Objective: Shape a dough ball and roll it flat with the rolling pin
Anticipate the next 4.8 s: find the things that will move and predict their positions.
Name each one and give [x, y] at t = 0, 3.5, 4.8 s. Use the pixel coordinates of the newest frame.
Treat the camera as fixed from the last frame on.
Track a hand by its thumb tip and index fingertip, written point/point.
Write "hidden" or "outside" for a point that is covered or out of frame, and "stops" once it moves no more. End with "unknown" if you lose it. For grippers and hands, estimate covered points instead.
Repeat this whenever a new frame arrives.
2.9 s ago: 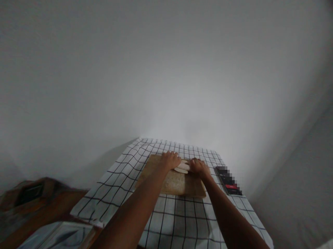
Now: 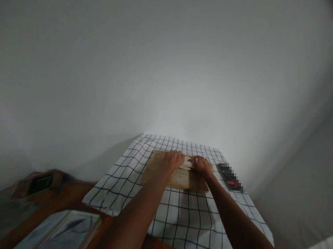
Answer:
left hand: [181, 156]/[180, 156] [190, 175]/[192, 170] [185, 168]/[188, 165]
right hand: [195, 161]/[194, 160] [198, 165]/[197, 164] [199, 167]/[199, 163]

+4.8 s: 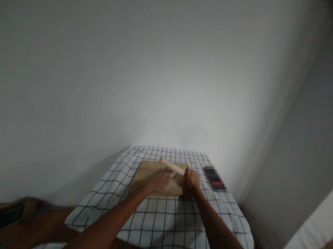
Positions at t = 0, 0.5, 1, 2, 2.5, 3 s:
left hand: [172, 176]/[176, 173] [177, 176]/[180, 172] [163, 145]/[167, 148] [169, 154]/[165, 158] unknown

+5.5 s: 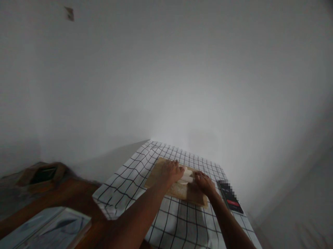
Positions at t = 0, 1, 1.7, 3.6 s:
wooden rolling pin: [187, 178] [187, 186] stops
left hand: [183, 168]/[178, 162] [183, 180]/[177, 167] [182, 173]/[179, 164] [183, 175]/[179, 166]
right hand: [198, 180]/[194, 176] [198, 191]/[194, 186] [197, 182]/[195, 180] unknown

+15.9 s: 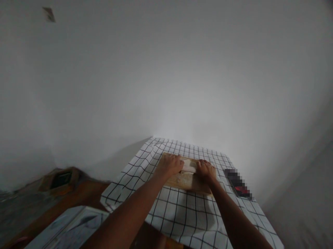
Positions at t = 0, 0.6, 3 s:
left hand: [181, 161]/[180, 159] [181, 160]/[179, 159] [184, 151]/[181, 154]

